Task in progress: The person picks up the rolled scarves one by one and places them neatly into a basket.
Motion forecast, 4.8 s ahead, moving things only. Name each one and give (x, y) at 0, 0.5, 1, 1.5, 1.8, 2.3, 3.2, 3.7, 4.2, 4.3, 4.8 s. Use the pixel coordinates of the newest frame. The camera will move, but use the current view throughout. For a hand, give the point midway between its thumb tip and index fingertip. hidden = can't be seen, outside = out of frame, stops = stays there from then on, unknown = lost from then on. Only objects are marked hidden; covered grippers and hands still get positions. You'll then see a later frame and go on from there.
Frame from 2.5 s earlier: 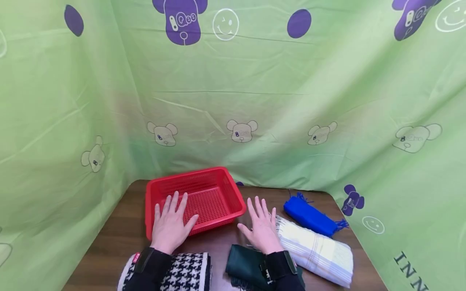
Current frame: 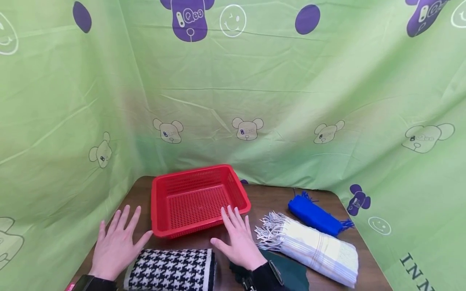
left hand: (148, 222) (143, 228) (140, 235) (140, 240) (141, 243) (143, 248) (144, 252) (143, 255) stops

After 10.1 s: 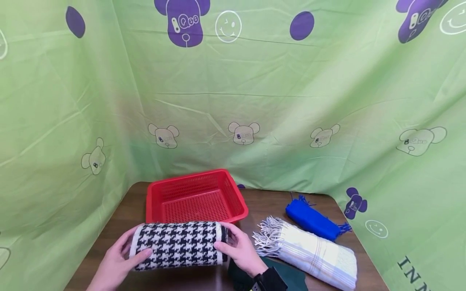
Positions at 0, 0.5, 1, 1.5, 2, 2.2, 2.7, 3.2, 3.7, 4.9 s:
black and white houndstooth scarf: (178, 245) (185, 233) (189, 223) (190, 215) (192, 210) (193, 208) stops
left hand: (149, 240) (156, 228) (162, 217) (166, 212) (169, 207) (169, 206) (170, 206) (173, 204) (175, 204) (176, 207)
right hand: (220, 235) (224, 223) (226, 211) (224, 204) (224, 198) (223, 195) stops

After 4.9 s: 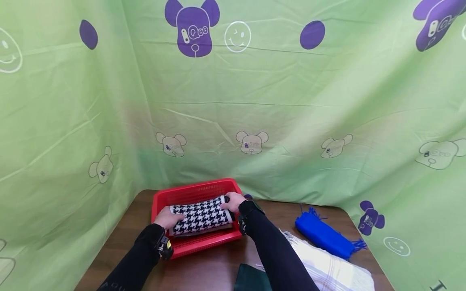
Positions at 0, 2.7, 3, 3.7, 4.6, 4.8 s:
left hand: (182, 216) (177, 213) (180, 217) (181, 212) (179, 206) (179, 203)
right hand: (227, 205) (224, 201) (225, 204) (224, 200) (231, 193) (235, 190)

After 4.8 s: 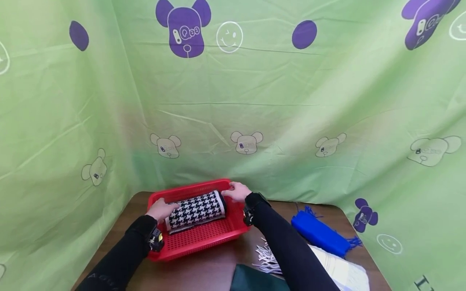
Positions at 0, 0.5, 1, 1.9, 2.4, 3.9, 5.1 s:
left hand: (174, 204) (182, 194) (190, 190) (211, 193) (221, 202) (236, 226) (239, 242)
right hand: (230, 190) (233, 186) (240, 183) (261, 194) (272, 202) (292, 226) (297, 251)

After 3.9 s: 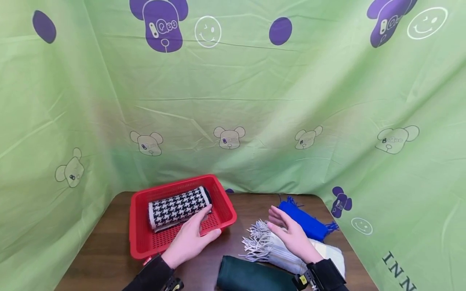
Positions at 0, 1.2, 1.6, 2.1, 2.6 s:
left hand: (220, 219) (224, 235) (227, 241) (230, 249) (235, 256)
right hand: (274, 217) (279, 239) (282, 244) (287, 253) (293, 263)

